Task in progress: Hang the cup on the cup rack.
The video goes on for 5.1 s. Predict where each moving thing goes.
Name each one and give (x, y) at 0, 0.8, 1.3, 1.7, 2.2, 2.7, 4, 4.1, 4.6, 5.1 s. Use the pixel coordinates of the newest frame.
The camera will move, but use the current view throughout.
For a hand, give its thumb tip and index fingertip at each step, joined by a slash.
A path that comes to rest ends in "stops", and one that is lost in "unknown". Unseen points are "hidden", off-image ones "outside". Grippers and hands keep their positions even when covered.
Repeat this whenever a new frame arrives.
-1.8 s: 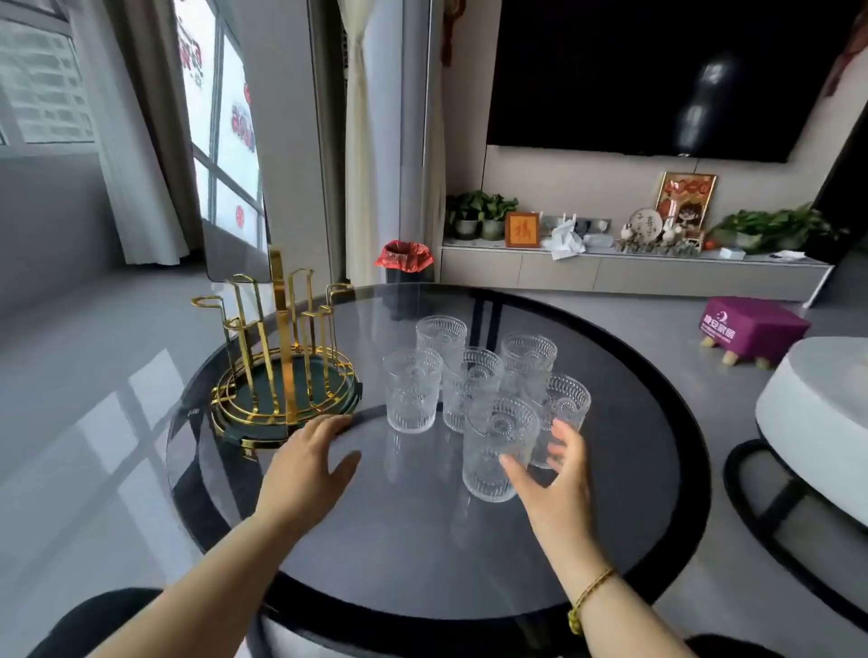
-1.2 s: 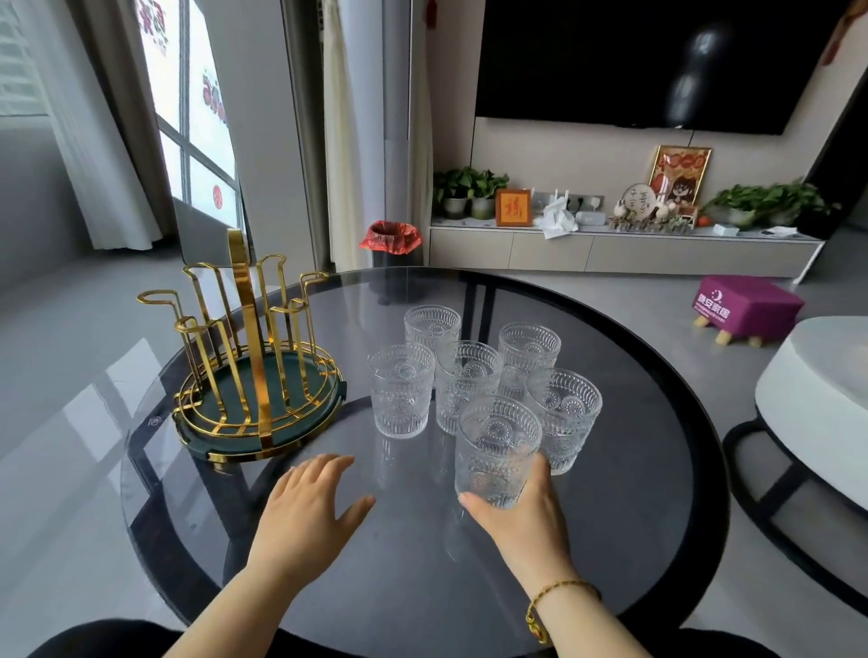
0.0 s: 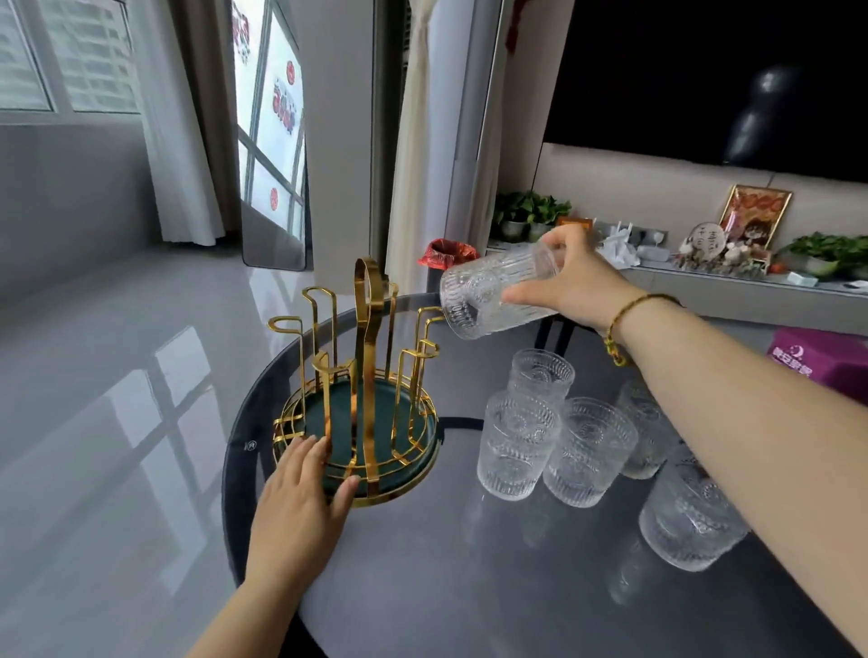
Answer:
clear ribbed glass cup: (496, 290) (423, 334) (428, 341) (437, 345) stops
clear ribbed glass cup: (515, 445) (515, 445) (515, 445) (515, 445) (515, 445) (511, 437) (537, 288) (533, 261) (421, 235) (396, 278)
left hand: (358, 464)/(323, 423) (360, 459)/(321, 417) (359, 458)/(321, 415) (358, 458)/(320, 417) (360, 483)/(325, 441) (381, 504)/(357, 444) (354, 484)/(322, 443) (339, 472)/(310, 439) (335, 439)/(288, 405) (336, 433)/(291, 397)
right hand: (496, 290)/(531, 242) (412, 333)/(413, 277) (414, 337)/(405, 285) (430, 328)/(427, 275) (516, 452)/(552, 413) (474, 474)/(524, 449) (525, 306)/(566, 276) (522, 266)/(555, 231) (407, 237)/(429, 178) (380, 285)/(387, 232)

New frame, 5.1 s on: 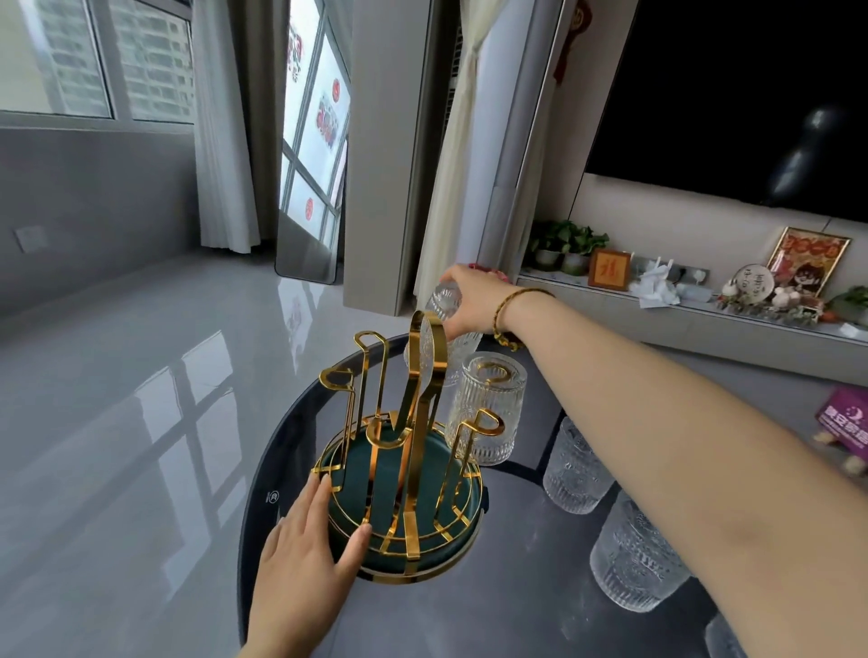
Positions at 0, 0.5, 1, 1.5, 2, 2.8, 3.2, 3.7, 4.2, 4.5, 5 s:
clear ribbed glass cup: (445, 330) (433, 361) (436, 357) (443, 370) stops
clear ribbed glass cup: (724, 638) (724, 638) (724, 638) (724, 638) (724, 638) (770, 616) (832, 539) (535, 315) (384, 295) (372, 340) (366, 371)
left hand: (369, 504)/(323, 455) (371, 502)/(327, 453) (373, 503)/(335, 450) (373, 518)/(339, 464) outside/(542, 567) outside/(557, 579) (475, 583)/(432, 527) (377, 633)/(355, 485) (369, 543)/(361, 564) (373, 542)/(341, 475) (375, 535)/(340, 476)
right hand: (429, 339)/(437, 278) (413, 372)/(420, 328) (417, 363)/(424, 308) (524, 407)/(532, 343) outside outside/(790, 625) (803, 629)/(845, 505) (540, 341)/(567, 262) (368, 295)/(373, 220) (357, 348)/(352, 277) (364, 378)/(344, 312)

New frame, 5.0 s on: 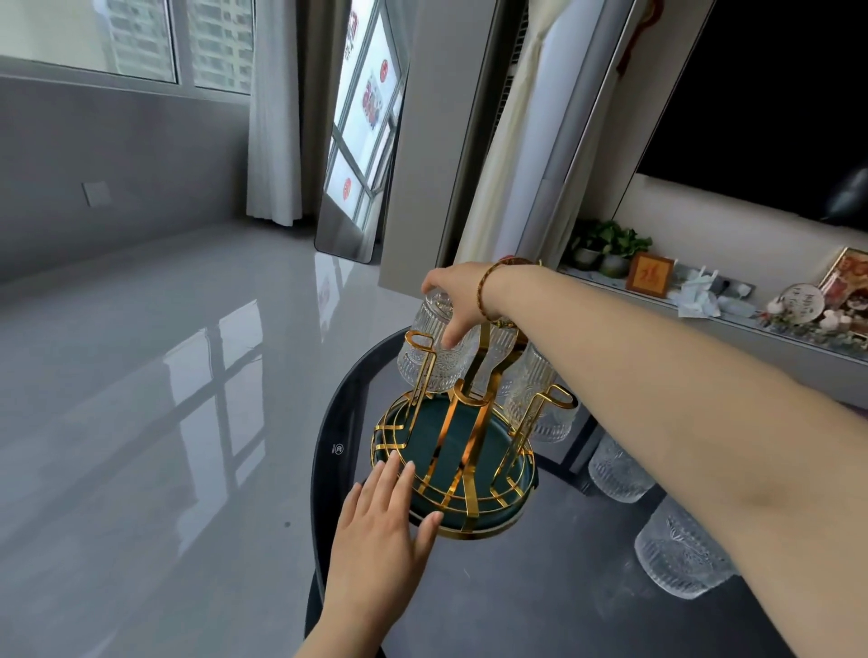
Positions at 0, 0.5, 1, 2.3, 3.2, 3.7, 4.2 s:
clear ribbed glass cup: (685, 549) (685, 549) (685, 549) (685, 549) (684, 533) (659, 395) (457, 316)
left hand: (441, 490)/(409, 434) (445, 491)/(409, 434) (443, 493)/(409, 434) (531, 629)/(516, 586) (544, 598)/(541, 558) (440, 521)/(422, 454) (448, 518)/(420, 457)
right hand: (438, 346)/(420, 283) (432, 347)/(415, 286) (433, 349)/(417, 284) (746, 582)/(806, 555) (662, 580)/(705, 538) (682, 446)/(736, 369) (463, 314)/(475, 224)

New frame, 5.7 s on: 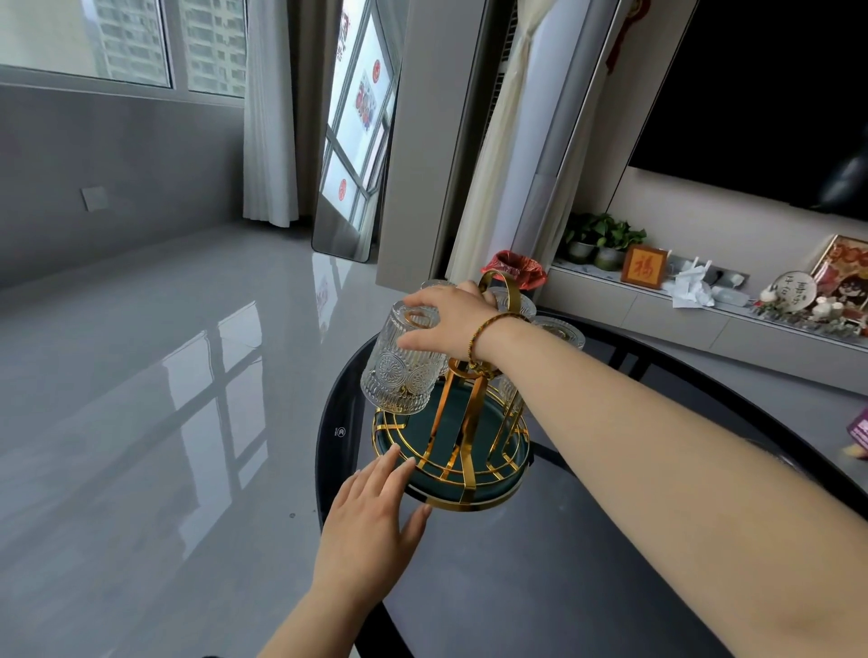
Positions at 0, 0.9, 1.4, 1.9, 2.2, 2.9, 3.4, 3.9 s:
clear ribbed glass cup: (744, 499) (744, 499) (747, 490) (750, 482) (737, 426) (516, 364) (461, 400) (450, 409)
left hand: (438, 485)/(419, 432) (580, 586)/(566, 545) (620, 588)/(567, 514) (585, 568)/(567, 504) (577, 567)/(567, 503) (401, 488)/(395, 429) (403, 496)/(394, 438) (404, 498)/(396, 440)
right hand: (394, 333)/(400, 292) (726, 473)/(767, 445) (702, 513)/(789, 504) (714, 501)/(761, 481) (722, 465)/(762, 403) (518, 383)/(521, 283) (450, 410)/(441, 316) (438, 411)/(434, 331)

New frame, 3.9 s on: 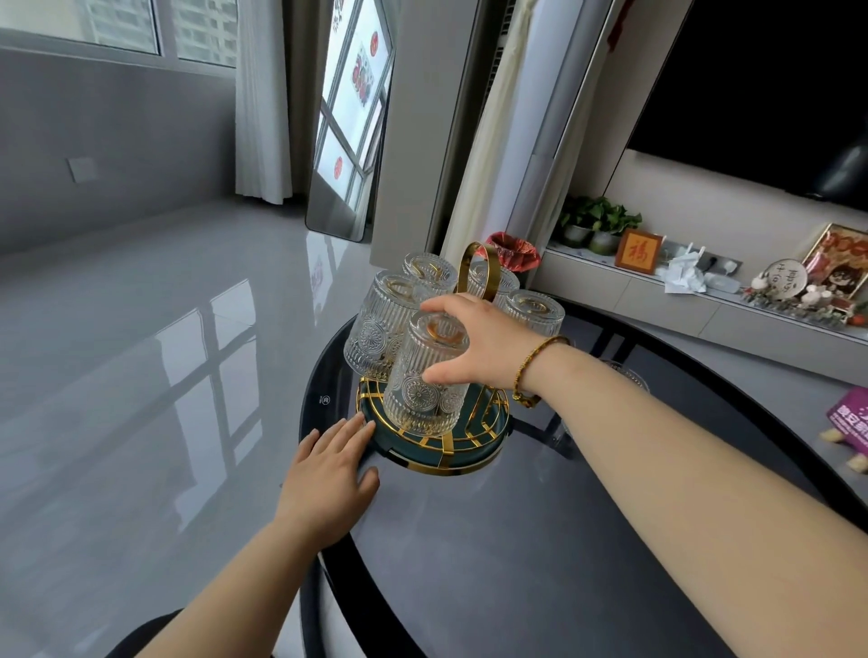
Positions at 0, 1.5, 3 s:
clear ribbed glass cup: (624, 379) (594, 397) (510, 364)
left hand: (380, 456)/(377, 406) (537, 507)/(524, 473) (423, 521)/(405, 432)
right hand: (413, 373)/(412, 297) (568, 417)/(608, 413) (498, 359)/(509, 297)

